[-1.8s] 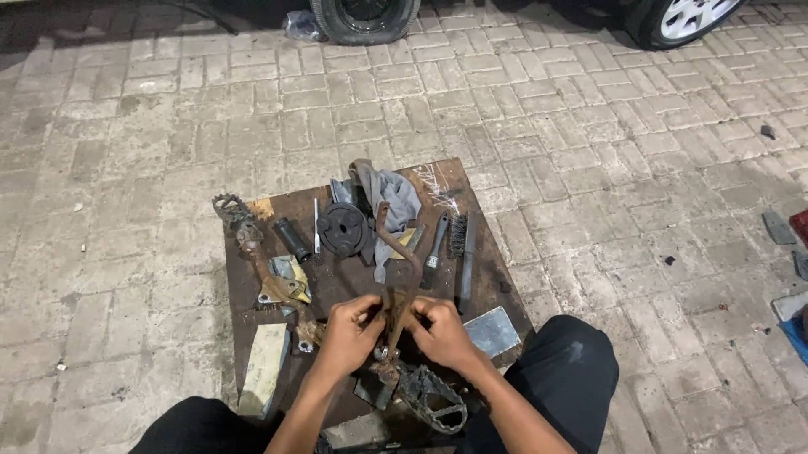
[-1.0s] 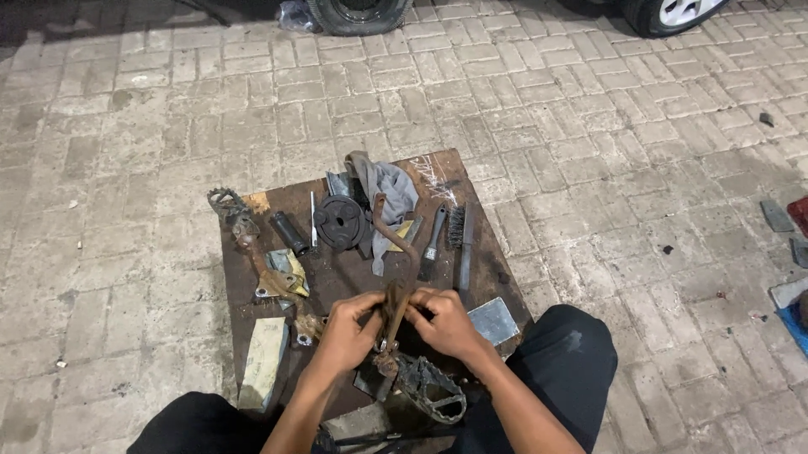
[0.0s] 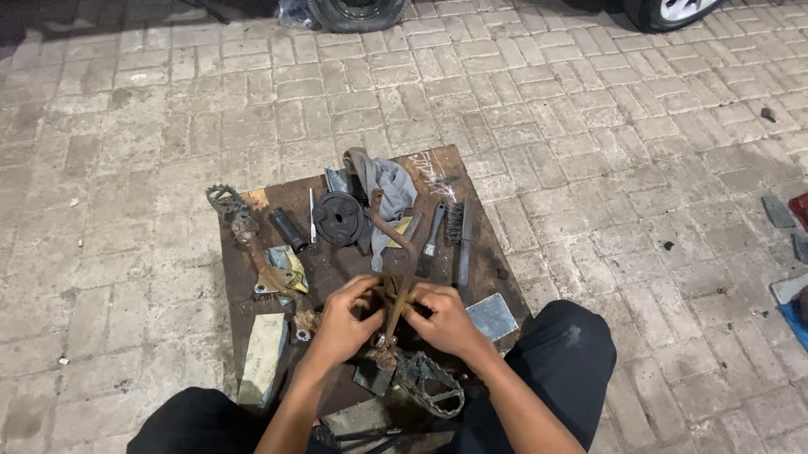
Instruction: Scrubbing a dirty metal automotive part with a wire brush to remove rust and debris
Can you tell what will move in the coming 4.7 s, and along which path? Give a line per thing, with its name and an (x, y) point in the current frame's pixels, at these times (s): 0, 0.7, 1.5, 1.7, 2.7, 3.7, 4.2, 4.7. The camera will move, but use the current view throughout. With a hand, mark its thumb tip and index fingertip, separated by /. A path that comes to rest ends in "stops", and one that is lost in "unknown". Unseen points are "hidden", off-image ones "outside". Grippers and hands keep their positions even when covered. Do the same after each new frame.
dirty brown rag: (388, 295) (390, 299) (388, 292) (388, 291) (376, 290) (353, 307) stops
left hand: (384, 308)/(386, 286) (375, 306)/(377, 314) (370, 307)/(364, 311) (366, 303)/(363, 299) (374, 323)/(372, 309) (395, 352)/(387, 342) (401, 352)/(387, 341) (398, 354)/(385, 334)
right hand: (402, 299)/(413, 312) (400, 299)/(406, 306) (423, 279)/(423, 273) (426, 286)/(418, 264) (439, 275)/(430, 269) (399, 337)/(401, 336) (397, 343)/(401, 343) (397, 336)/(409, 338)

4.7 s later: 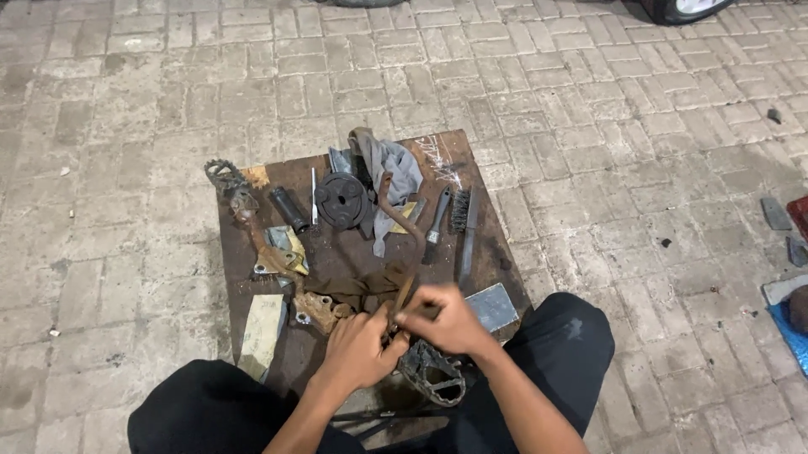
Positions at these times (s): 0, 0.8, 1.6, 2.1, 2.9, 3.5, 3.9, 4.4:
left hand: (401, 335)/(388, 315) (404, 332)/(386, 330) (404, 338)/(384, 329) (406, 337)/(387, 329) (412, 337)/(382, 342) (414, 333)/(387, 332) (412, 334)/(391, 334) (410, 330)/(399, 322)
right hand: (402, 317)/(414, 319) (397, 314)/(409, 318) (397, 317)/(410, 325) (396, 319)/(414, 337) (404, 308)/(428, 328) (407, 309)/(425, 325) (407, 318)/(418, 330) (412, 311)/(440, 324)

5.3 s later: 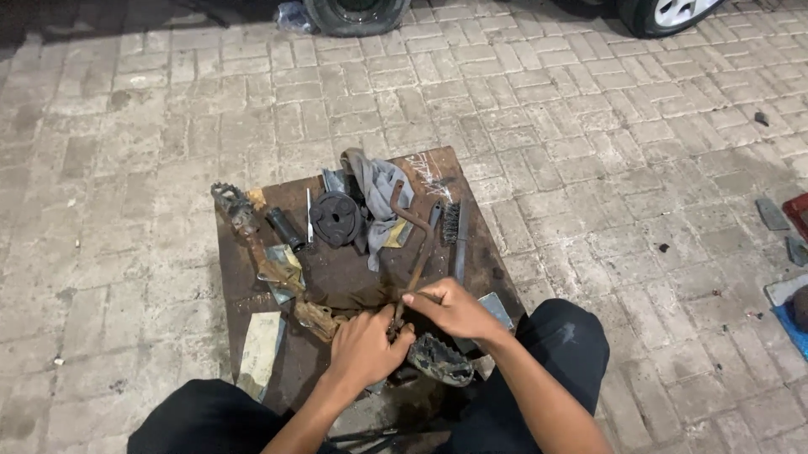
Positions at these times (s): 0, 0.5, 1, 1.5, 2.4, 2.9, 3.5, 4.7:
left hand: (404, 333)/(389, 331) (402, 335)/(385, 330) (401, 339)/(386, 321) (401, 337)/(384, 341) (404, 339)/(386, 337) (400, 338)/(386, 329) (401, 340)/(389, 332) (400, 345)/(384, 350)
right hand: (407, 305)/(437, 321) (406, 306)/(437, 323) (403, 312)/(434, 326) (399, 314)/(431, 329) (405, 308)/(434, 325) (403, 311)/(432, 327) (404, 313)/(439, 323) (400, 322)/(432, 335)

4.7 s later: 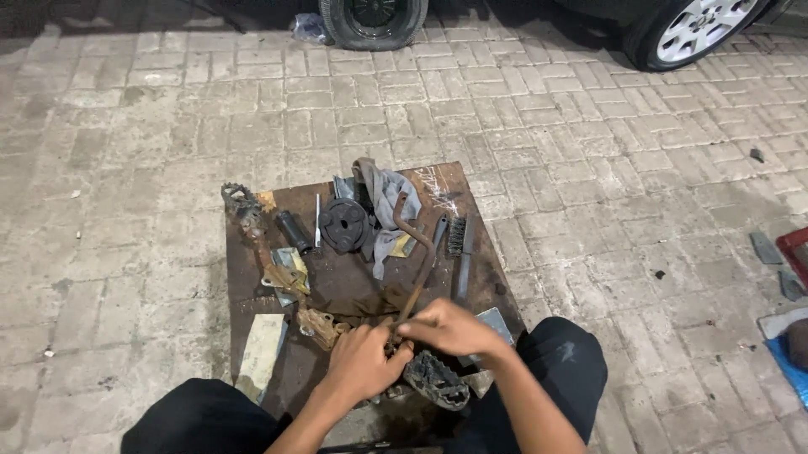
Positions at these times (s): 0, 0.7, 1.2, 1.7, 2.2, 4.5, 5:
dirty brown rag: (361, 304) (361, 304) (361, 304) (380, 300) (389, 292) (379, 291) (377, 297)
left hand: (402, 351)/(385, 355) (401, 350)/(385, 347) (405, 343)/(387, 350) (358, 298)/(360, 314) (378, 292)/(386, 287) unknown
right hand: (404, 327)/(435, 343) (406, 323)/(436, 336) (414, 320)/(447, 335) (427, 292)/(431, 299) (412, 304)/(421, 312) (425, 306)/(454, 333) (426, 298)/(452, 333)

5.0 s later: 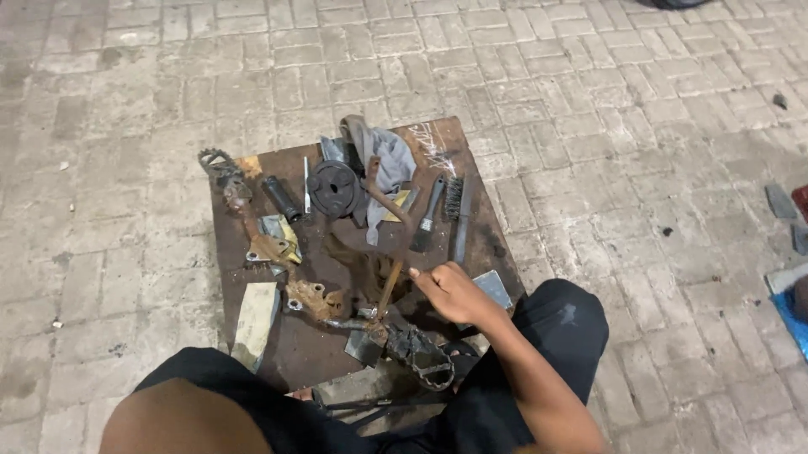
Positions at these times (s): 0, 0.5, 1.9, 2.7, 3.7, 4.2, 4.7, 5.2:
rusty footpeg bar with brake pedal: (313, 300) (313, 300) (304, 298) (298, 300) (310, 283) (316, 282) (318, 279) (322, 276)
right hand: (417, 268)/(443, 303) (406, 281)/(418, 291) (386, 310)/(391, 307) (380, 300)/(406, 310) (418, 270)/(444, 296) (426, 262)/(447, 284) (431, 262)/(447, 281) (423, 276)/(440, 297)

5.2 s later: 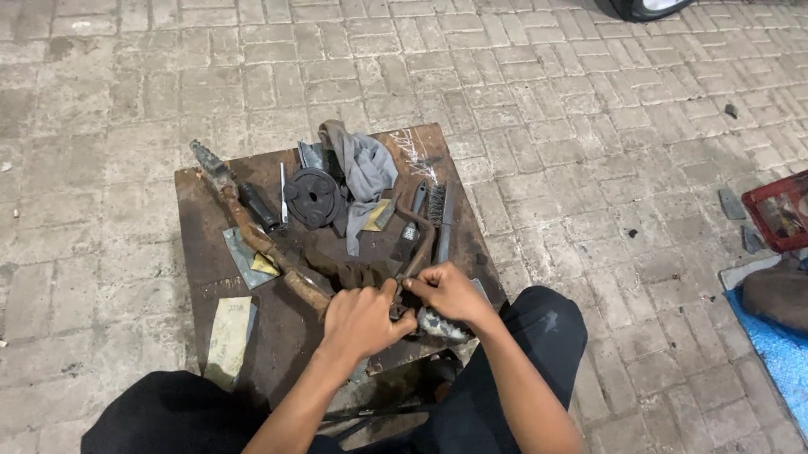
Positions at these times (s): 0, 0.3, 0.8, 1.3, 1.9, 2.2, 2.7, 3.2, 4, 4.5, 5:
rusty footpeg bar with brake pedal: (306, 290) (304, 293) (305, 294) (302, 294) (290, 285) (290, 285) (290, 285) (290, 285) (293, 275) stops
dirty brown rag: (346, 269) (346, 269) (346, 269) (346, 269) (367, 276) (366, 285) (349, 252) (399, 269) (365, 255) stops
left hand: (412, 312)/(383, 299) (403, 319)/(376, 306) (404, 322)/(378, 307) (400, 321)/(376, 307) (342, 285)/(357, 267) (345, 277)/(353, 271) (324, 259)/(334, 231) (389, 286)/(398, 276) (348, 267)/(351, 261) (360, 283)/(349, 273) (359, 283)/(350, 272)
right hand: (410, 284)/(428, 306) (409, 284)/(416, 297) (411, 281)/(420, 293) (408, 279)/(420, 291) (404, 286)/(414, 295) (407, 281)/(417, 292) (418, 256)/(419, 265) (398, 280)/(412, 284) (416, 287)/(416, 282) (403, 292)/(408, 290) (400, 290)/(408, 290)

